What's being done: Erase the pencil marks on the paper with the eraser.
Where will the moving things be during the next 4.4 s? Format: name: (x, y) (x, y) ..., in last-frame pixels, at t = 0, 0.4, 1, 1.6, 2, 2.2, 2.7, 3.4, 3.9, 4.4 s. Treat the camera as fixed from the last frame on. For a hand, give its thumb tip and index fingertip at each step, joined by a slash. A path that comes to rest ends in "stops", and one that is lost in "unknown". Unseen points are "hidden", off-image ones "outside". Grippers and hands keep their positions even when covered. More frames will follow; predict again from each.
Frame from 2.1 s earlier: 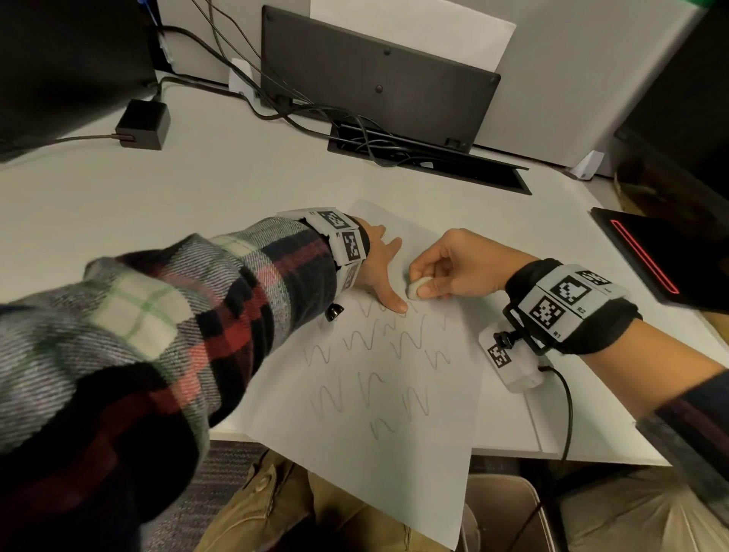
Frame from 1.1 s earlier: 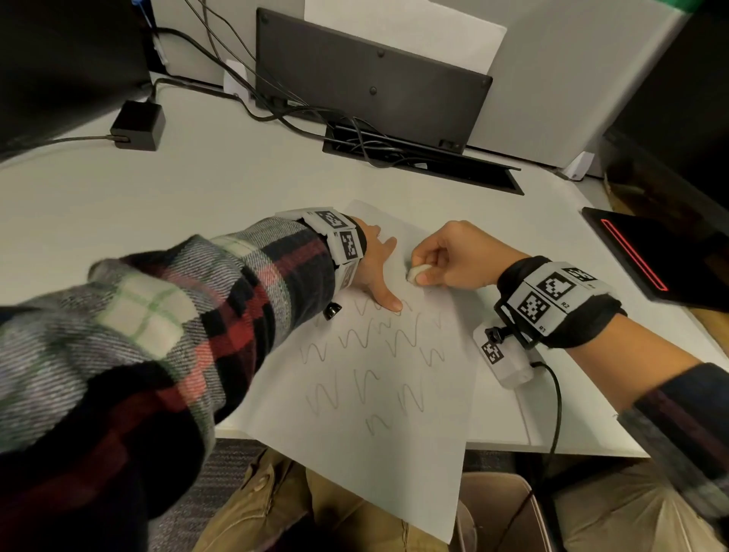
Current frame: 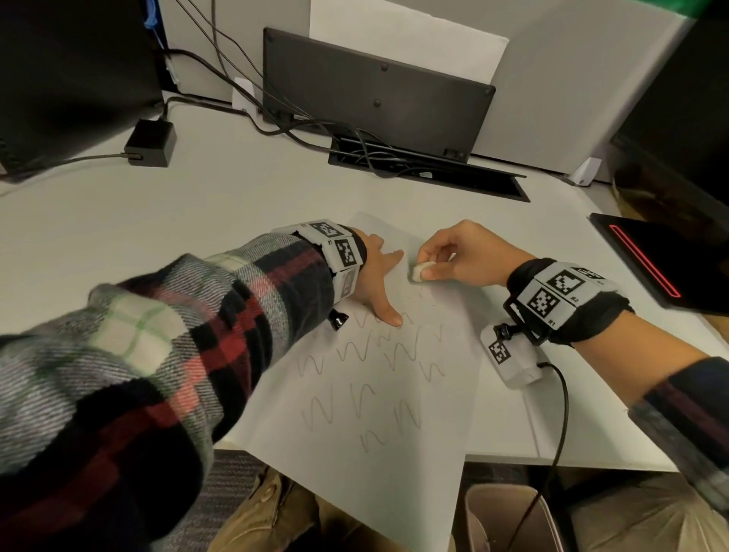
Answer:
small white eraser: (421, 271) (424, 296) (417, 270) (426, 304) (433, 273) (434, 288) (426, 287) (422, 289) (414, 303) (415, 289)
sheet of paper with pencil scribbles: (366, 369) (366, 369) (366, 369) (366, 369) (364, 358) (358, 344) (360, 337) stops
left hand: (397, 324)/(398, 245) (415, 321)/(408, 246) (391, 328)/(395, 243) (391, 326)/(394, 243) (387, 318)/(390, 240) (378, 307)/(384, 242) (406, 323)/(417, 263) (410, 333)/(419, 260) stops
right hand: (417, 277)/(417, 272) (421, 301)/(417, 297) (413, 274)/(413, 266) (426, 311)/(421, 303) (432, 278)/(431, 270) (432, 293)/(429, 284) (422, 288)/(424, 284) (418, 294)/(416, 290) (411, 306)/(410, 302) (412, 292)/(415, 289)

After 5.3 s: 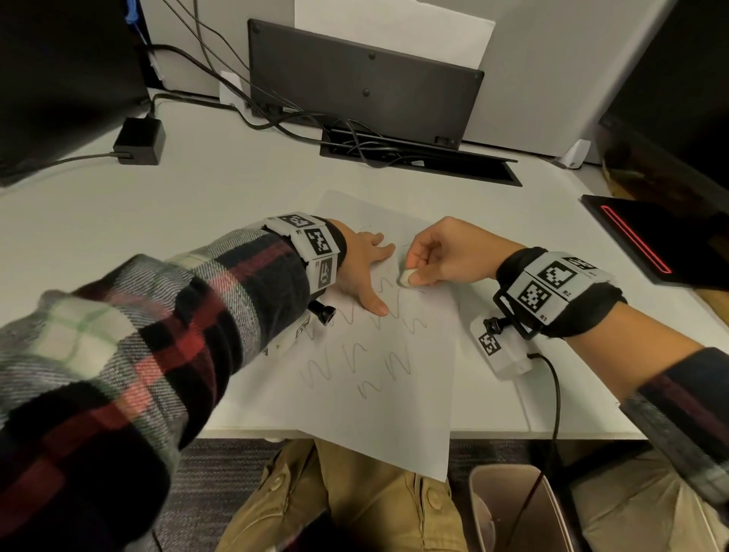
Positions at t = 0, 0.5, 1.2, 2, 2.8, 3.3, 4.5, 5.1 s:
small white eraser: (408, 278) (397, 285) (398, 294) (398, 282) (394, 260) (389, 288) (382, 268) (379, 279)
left hand: (385, 312)/(391, 240) (392, 315)/(394, 242) (391, 319)/(394, 242) (385, 326)/(395, 244) (378, 311)/(382, 237) (383, 312)/(379, 236) stops
right hand: (405, 282)/(409, 274) (394, 288)/(396, 282) (393, 298)/(394, 290) (393, 287)/(396, 280) (390, 263)/(394, 255) (386, 292)/(383, 284) (378, 273)/(379, 266) (377, 282)/(377, 275)

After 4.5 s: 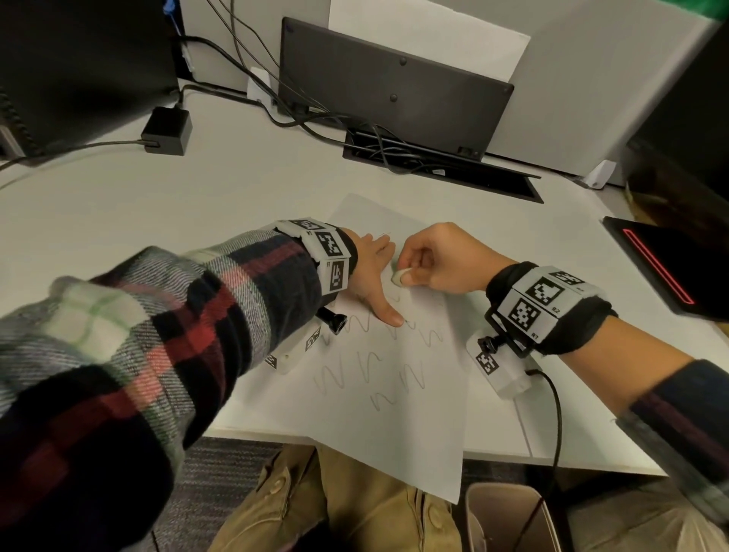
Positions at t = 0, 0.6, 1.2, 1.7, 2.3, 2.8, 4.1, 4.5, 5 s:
small white eraser: (400, 277) (396, 288) (400, 277) (396, 296) (397, 276) (389, 276) (392, 292) (405, 268) (390, 264)
left hand: (401, 322)/(391, 242) (399, 322)/(393, 242) (396, 327)/(395, 246) (393, 324)/(394, 242) (384, 323)/(389, 242) (384, 325)/(395, 246) (384, 326)/(392, 244) (381, 323)/(391, 243) (363, 312)/(371, 236)
right hand: (396, 281)/(398, 274) (395, 291)/(395, 283) (398, 280)/(399, 273) (394, 297)/(400, 293) (392, 280)/(399, 277) (387, 277)/(389, 273) (390, 294)/(391, 286) (399, 272)/(406, 266) (385, 267)/(389, 258)

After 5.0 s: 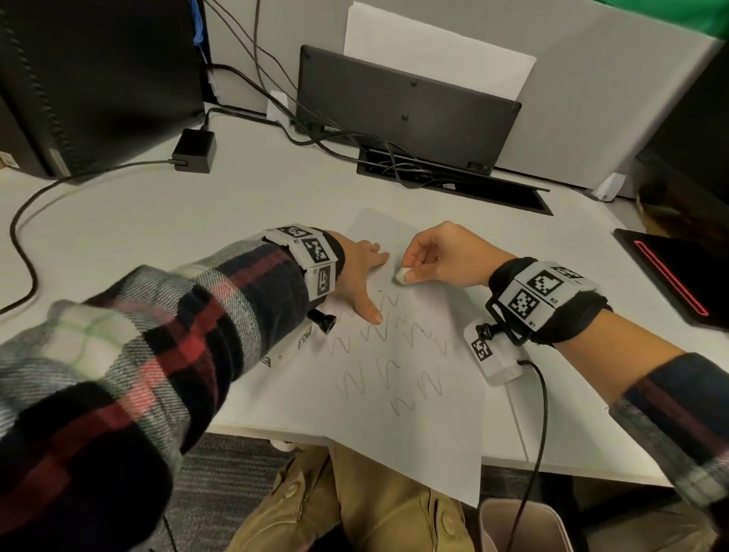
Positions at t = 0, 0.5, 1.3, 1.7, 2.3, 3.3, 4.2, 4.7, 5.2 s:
small white eraser: (403, 274) (395, 289) (395, 295) (392, 303) (391, 284) (392, 284) (401, 274) (382, 293) (380, 294)
right hand: (399, 277)/(403, 269) (393, 295)/(392, 287) (392, 300)/(391, 293) (391, 307)/(389, 301) (389, 285)/(387, 280) (391, 284)/(388, 283) (401, 277)/(401, 269) (381, 298)/(383, 292) (378, 294)/(380, 289)

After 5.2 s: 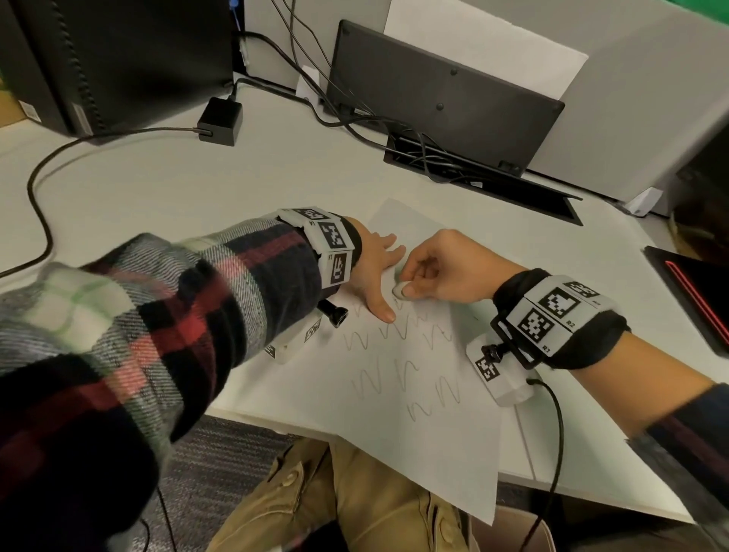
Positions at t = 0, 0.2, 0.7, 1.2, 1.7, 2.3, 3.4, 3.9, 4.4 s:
small white eraser: (401, 290) (404, 286) (402, 295) (405, 277) (402, 294) (393, 295) (395, 286) (399, 295) (398, 308)
left hand: (392, 319)/(404, 243) (391, 318)/(405, 243) (391, 319)/(404, 242) (391, 319)/(403, 244) (392, 317)/(404, 241) (380, 316)/(389, 238) stops
right hand: (399, 289)/(401, 284) (401, 289)/(401, 283) (399, 294)/(400, 289) (403, 277)/(404, 273) (401, 294)/(403, 291) (391, 296)/(387, 290) (390, 286)/(388, 281) (395, 298)/(396, 294) (394, 311)/(393, 306)

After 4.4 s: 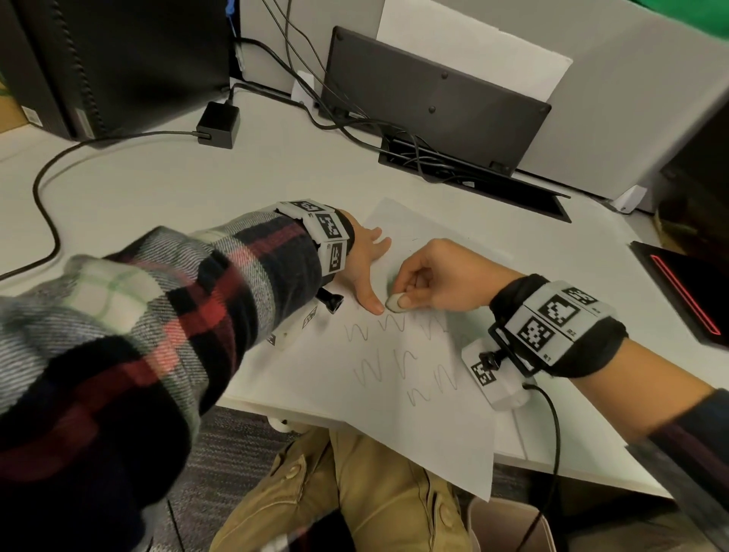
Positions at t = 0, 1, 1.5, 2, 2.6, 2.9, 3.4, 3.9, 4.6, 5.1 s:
small white eraser: (395, 303) (398, 294) (425, 282) (403, 270) (398, 272) (396, 265) (396, 269) (396, 264) (396, 266) (398, 251)
sheet of paper with pencil scribbles: (404, 332) (403, 332) (430, 320) stops
left hand: (379, 312)/(386, 236) (375, 307)/(383, 233) (380, 308)/(389, 237) (390, 308)/(390, 235) (398, 306)/(395, 233) (395, 310)/(395, 234) (395, 313)/(394, 236) (395, 312)/(397, 235) (395, 311)/(397, 236) (389, 265)/(387, 234)
right hand: (392, 305)/(391, 300) (393, 298)/(398, 292) (420, 283)/(426, 278) (395, 273)/(397, 265) (396, 276)/(397, 273) (394, 267)/(392, 263) (392, 272)/(389, 269) (390, 267)/(388, 263) (391, 267)/(390, 265) (394, 250)/(396, 245)

